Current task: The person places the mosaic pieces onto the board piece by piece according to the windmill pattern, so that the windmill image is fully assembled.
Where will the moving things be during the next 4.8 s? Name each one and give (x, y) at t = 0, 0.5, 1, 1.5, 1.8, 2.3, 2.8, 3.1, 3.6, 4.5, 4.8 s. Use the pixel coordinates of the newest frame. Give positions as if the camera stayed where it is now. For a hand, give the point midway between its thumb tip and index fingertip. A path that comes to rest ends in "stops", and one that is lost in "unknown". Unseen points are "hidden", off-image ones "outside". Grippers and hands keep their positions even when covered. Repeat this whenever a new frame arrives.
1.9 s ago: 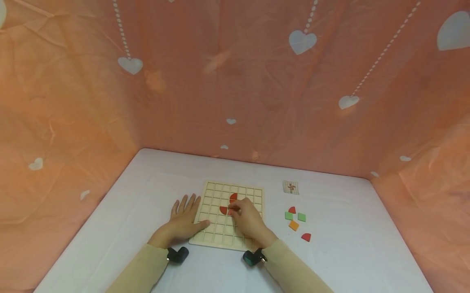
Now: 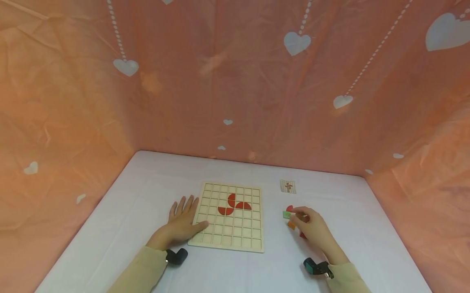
red quarter-circle tile: (303, 235) (303, 235) (302, 231) (302, 230) (302, 230) (283, 221) (247, 216) (241, 213) (239, 212) stops
right hand: (288, 215) (300, 232) (298, 232) (298, 231) (299, 230) (282, 219) (246, 214) (240, 211) (236, 213) (236, 217) (235, 218)

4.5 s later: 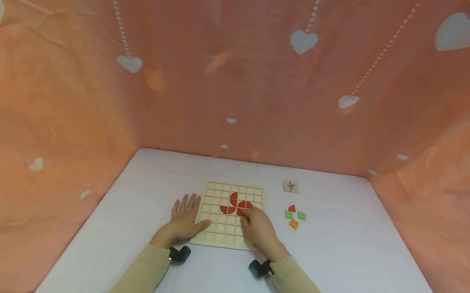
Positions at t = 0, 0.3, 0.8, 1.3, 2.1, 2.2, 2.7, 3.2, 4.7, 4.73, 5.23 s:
red quarter-circle tile: (292, 208) (292, 208) (292, 208) (292, 208) (292, 208) (292, 208) (292, 208) (291, 208) (287, 204) (287, 204) (260, 212)
right hand: (238, 216) (237, 217) (231, 212) (236, 215) (237, 213) (238, 212) (280, 202) (288, 208) (286, 205) (286, 205) (260, 210)

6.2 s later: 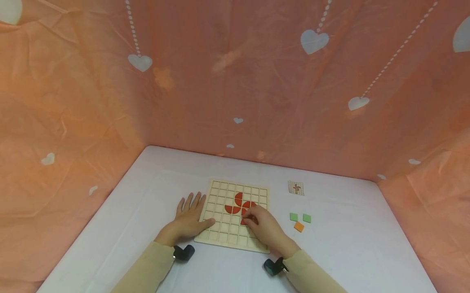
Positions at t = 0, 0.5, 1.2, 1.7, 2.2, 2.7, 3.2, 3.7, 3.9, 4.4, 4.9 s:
green square tile: (307, 218) (307, 218) (307, 218) (307, 218) (307, 218) (307, 218) (307, 218) (308, 217) (308, 216) (308, 216) (300, 209)
right hand: (240, 221) (240, 219) (244, 217) (244, 216) (280, 209) (304, 214) (303, 216) (303, 217) (303, 216) (303, 215) (298, 209)

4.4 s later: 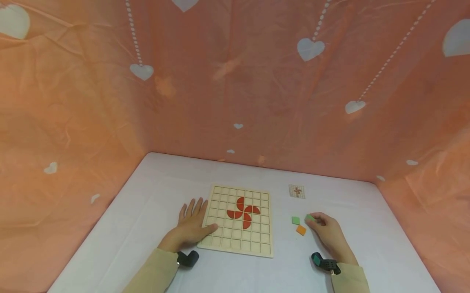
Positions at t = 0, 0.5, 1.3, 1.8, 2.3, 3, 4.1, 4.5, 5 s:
green square tile: (309, 218) (301, 211) (249, 219) (238, 223) stops
right hand: (305, 218) (300, 212) (246, 218) (236, 222) (235, 223) (234, 224) (291, 220) (296, 224) (296, 228)

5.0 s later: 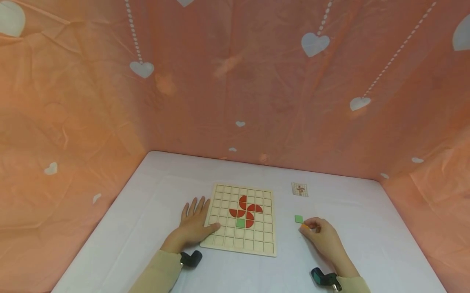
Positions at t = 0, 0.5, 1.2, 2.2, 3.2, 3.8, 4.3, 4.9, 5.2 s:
orange square tile: (305, 226) (305, 227) (297, 226) (244, 230) (241, 232) stops
right hand: (299, 227) (300, 228) (290, 227) (239, 229) (240, 233) (237, 233) (252, 224) (286, 214) (294, 213)

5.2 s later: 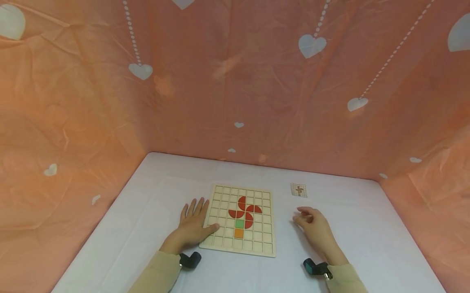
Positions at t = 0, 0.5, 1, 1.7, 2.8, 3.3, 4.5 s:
green square tile: (297, 218) (297, 218) (297, 218) (298, 218) (256, 231) (241, 240) (237, 244)
right hand: (293, 214) (295, 215) (295, 218) (294, 221) (253, 230) (237, 240) (236, 244)

